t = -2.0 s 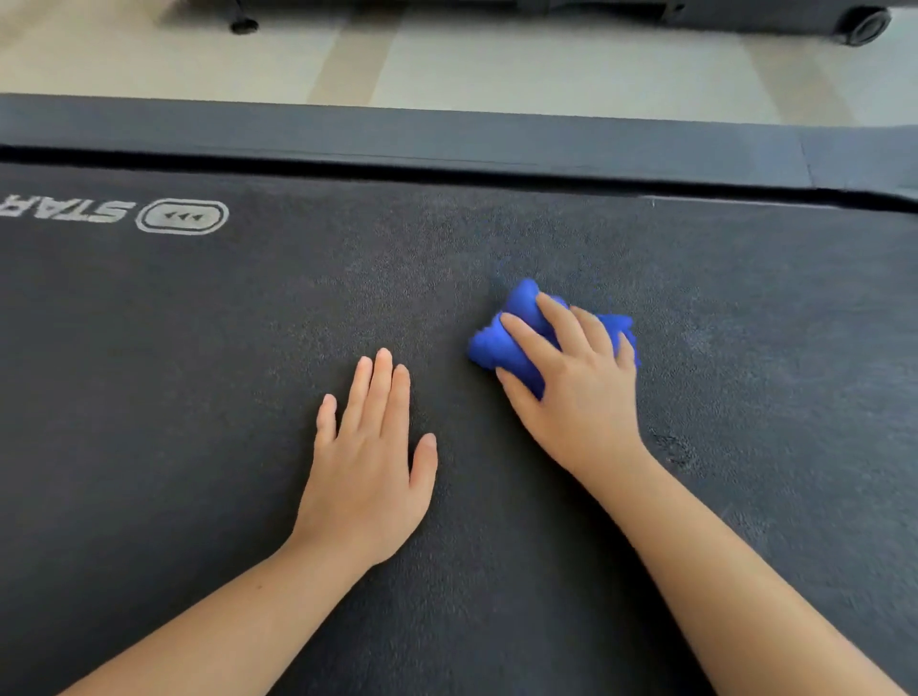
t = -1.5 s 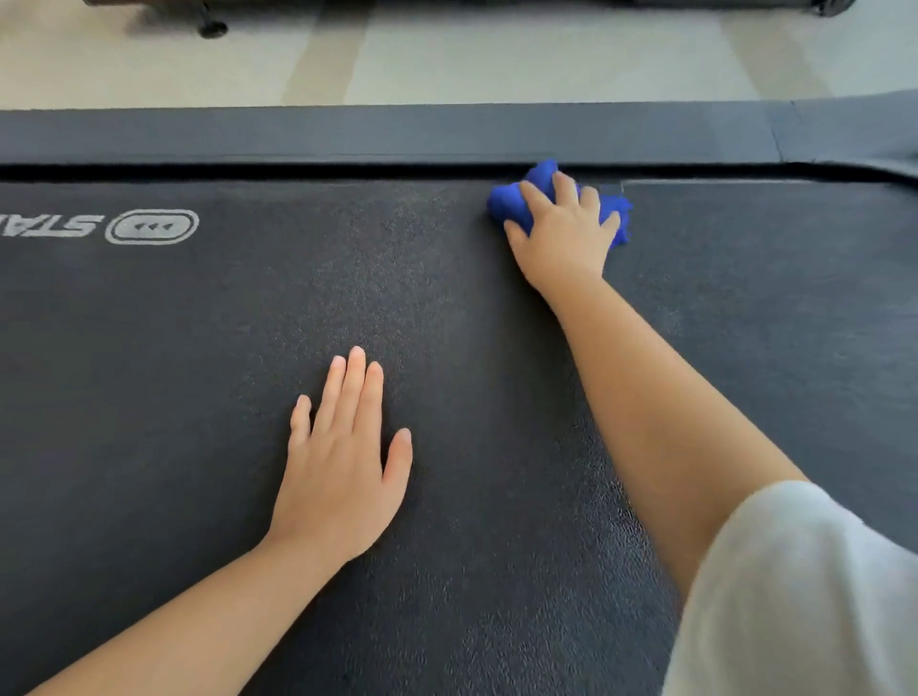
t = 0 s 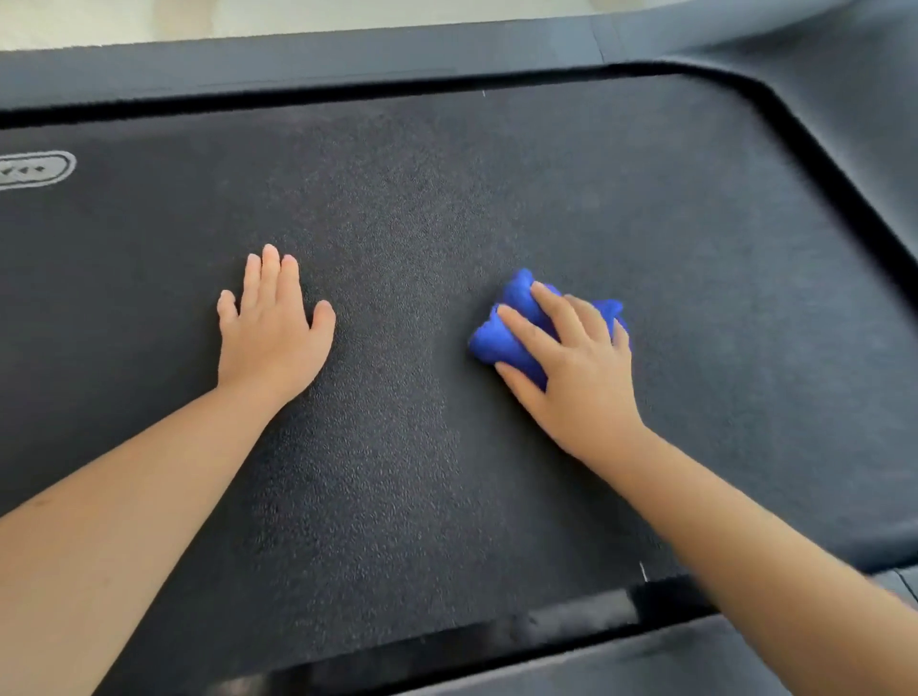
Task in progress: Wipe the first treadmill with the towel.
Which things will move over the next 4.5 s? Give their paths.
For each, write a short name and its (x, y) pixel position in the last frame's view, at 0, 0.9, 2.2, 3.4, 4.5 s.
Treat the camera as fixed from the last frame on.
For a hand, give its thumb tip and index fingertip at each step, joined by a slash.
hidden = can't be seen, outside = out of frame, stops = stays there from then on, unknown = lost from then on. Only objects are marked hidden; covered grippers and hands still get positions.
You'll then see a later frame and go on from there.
blue towel: (539, 327) (754, 391) (915, 398) (647, 380) (551, 258)
left hand: (316, 297)/(283, 253) (500, 408)/(482, 340) (523, 382)/(503, 319) (518, 374)/(497, 310) (513, 379)/(469, 338)
right hand: (506, 359)/(509, 313) (690, 409)/(712, 366) (837, 412)/(872, 374) (616, 417)/(612, 369) (511, 291)/(514, 249)

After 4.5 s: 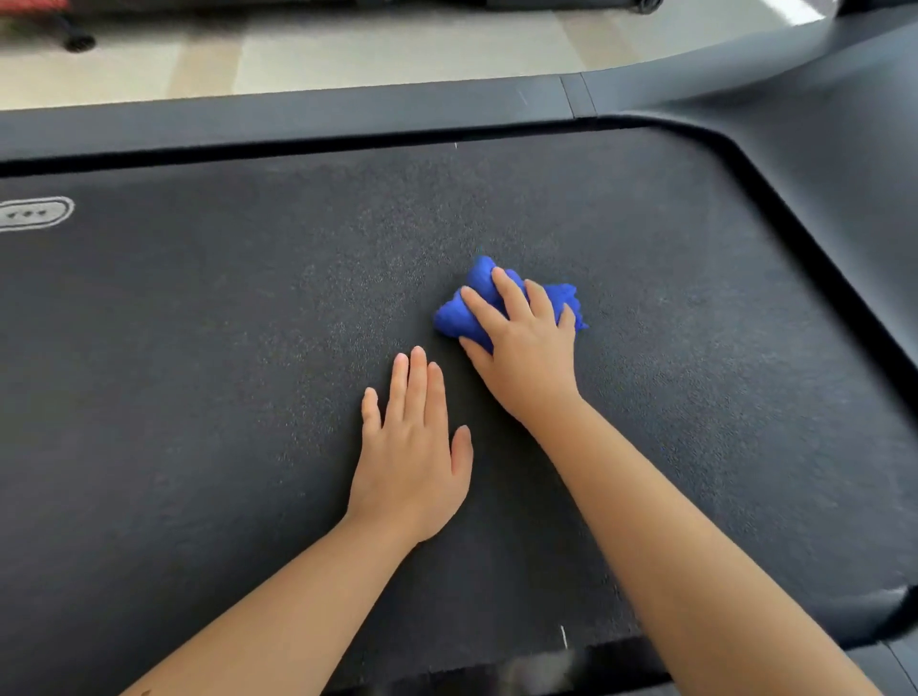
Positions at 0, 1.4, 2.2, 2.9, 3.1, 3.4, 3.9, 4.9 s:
blue towel: (505, 304) (469, 227) (496, 273) (520, 331) (519, 338) (518, 337) (771, 290) (561, 251)
left hand: (455, 425)/(422, 381) (421, 339)/(398, 305) (422, 334)/(401, 298) (429, 331)/(402, 280) (433, 334)/(425, 280) (437, 333)/(435, 285) (488, 258)/(462, 215) (494, 249)/(463, 219)
right hand: (464, 336)/(470, 295) (437, 253)/(443, 226) (462, 294)/(466, 262) (480, 356)/(493, 322) (476, 365)/(492, 330) (475, 364)/(492, 330) (741, 308)/(760, 270) (530, 273)/(526, 253)

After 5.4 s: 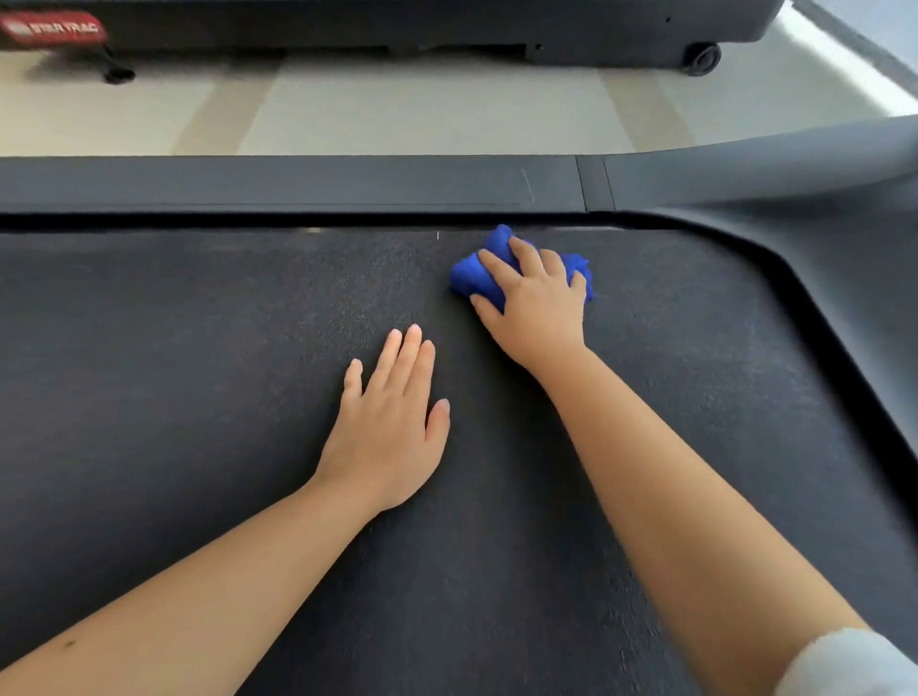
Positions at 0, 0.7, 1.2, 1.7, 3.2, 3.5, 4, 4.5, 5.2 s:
blue towel: (516, 270) (541, 275) (599, 251) (655, 388) (739, 352) (732, 337) (800, 526) (814, 493) outside
left hand: (443, 397)/(427, 330) (445, 400)/(424, 348) (444, 397)/(429, 328) (466, 382)/(437, 327) (567, 381)/(542, 322) (567, 382)/(542, 322) (568, 384)/(541, 327) (577, 480)/(552, 405) (575, 552)/(555, 462)
right hand: (476, 297)/(483, 254) (506, 297)/(510, 259) (562, 264)/(574, 224) (612, 413)/(618, 370) (700, 375)/(705, 338) (692, 366)/(695, 323) (746, 552)/(751, 489) (744, 510)/(770, 457) outside/(794, 667)

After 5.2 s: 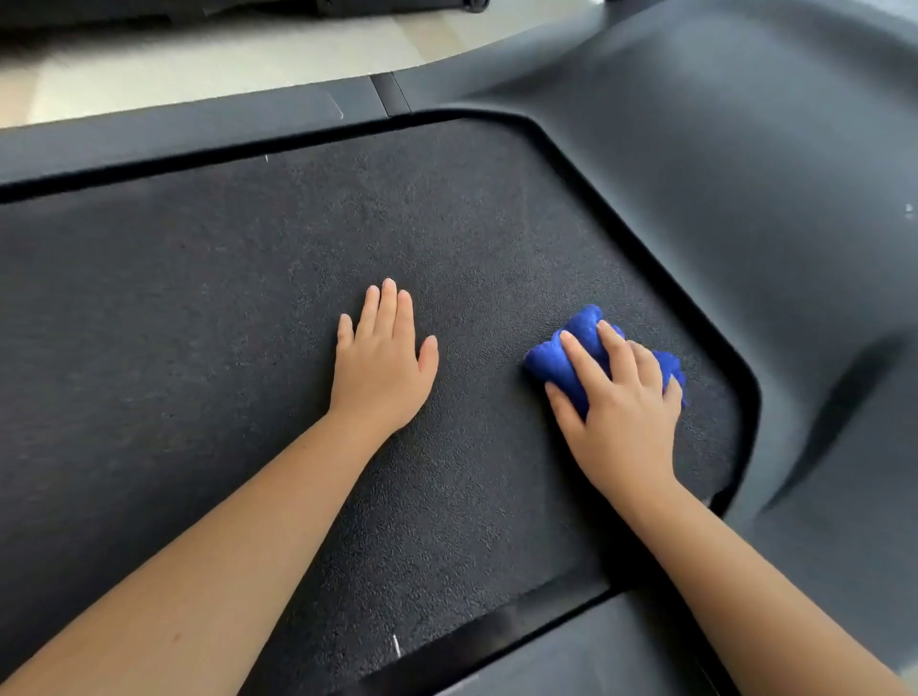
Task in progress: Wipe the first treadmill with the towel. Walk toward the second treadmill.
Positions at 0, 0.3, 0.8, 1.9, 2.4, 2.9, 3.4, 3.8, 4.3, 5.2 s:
blue towel: (597, 362) (595, 380) (448, 382) (407, 439) outside hidden hidden hidden hidden hidden
left hand: (428, 333)/(400, 284) (388, 418)/(375, 371) (367, 440)/(359, 390) (290, 522)/(304, 464) outside unknown
right hand: (551, 382)/(567, 344) (559, 407)/(571, 362) (411, 415)/(418, 364) (354, 465)/(381, 425) outside unknown

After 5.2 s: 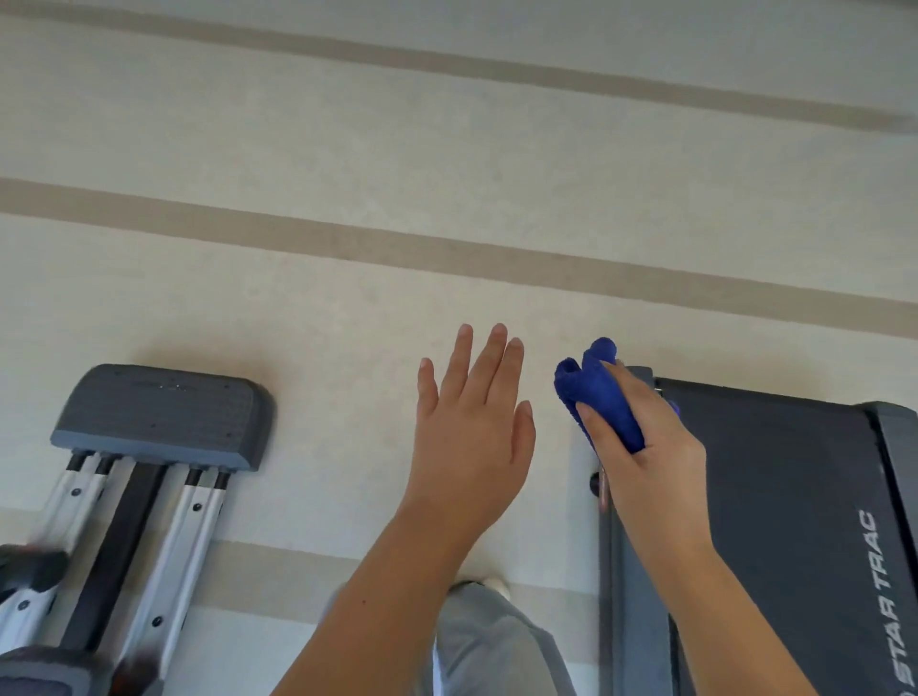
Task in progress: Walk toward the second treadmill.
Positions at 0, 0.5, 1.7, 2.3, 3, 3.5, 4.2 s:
blue towel: (600, 396) (585, 109) outside outside outside outside outside
left hand: (519, 400)/(509, 350) (504, 125)/(514, 96) outside outside outside outside outside
right hand: (577, 404)/(580, 371) (566, 116)/(581, 87) outside outside outside outside outside

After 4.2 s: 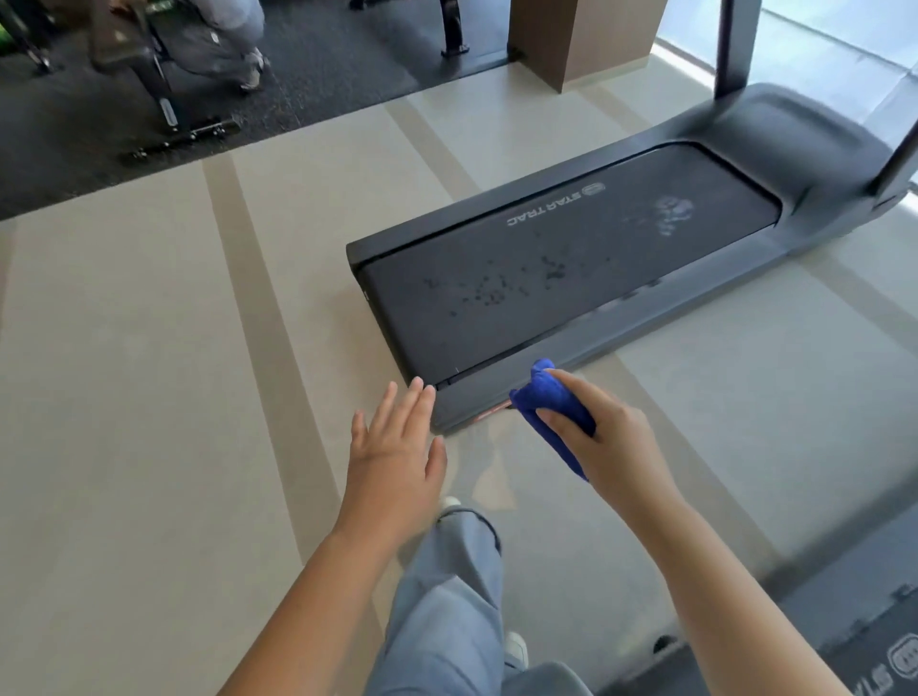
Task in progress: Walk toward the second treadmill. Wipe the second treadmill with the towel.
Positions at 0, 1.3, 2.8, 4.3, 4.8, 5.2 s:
blue towel: (552, 409) (465, 246) (440, 354) (433, 298) (435, 302) (413, 260)
left hand: (443, 432)/(433, 387) (411, 280)/(397, 271) (417, 370)/(400, 363) (430, 330)/(417, 324) stops
right hand: (547, 412)/(538, 377) (463, 248)/(455, 239) (438, 369)/(427, 361) (428, 312)/(420, 302) (434, 315)/(423, 309) (403, 271)/(399, 260)

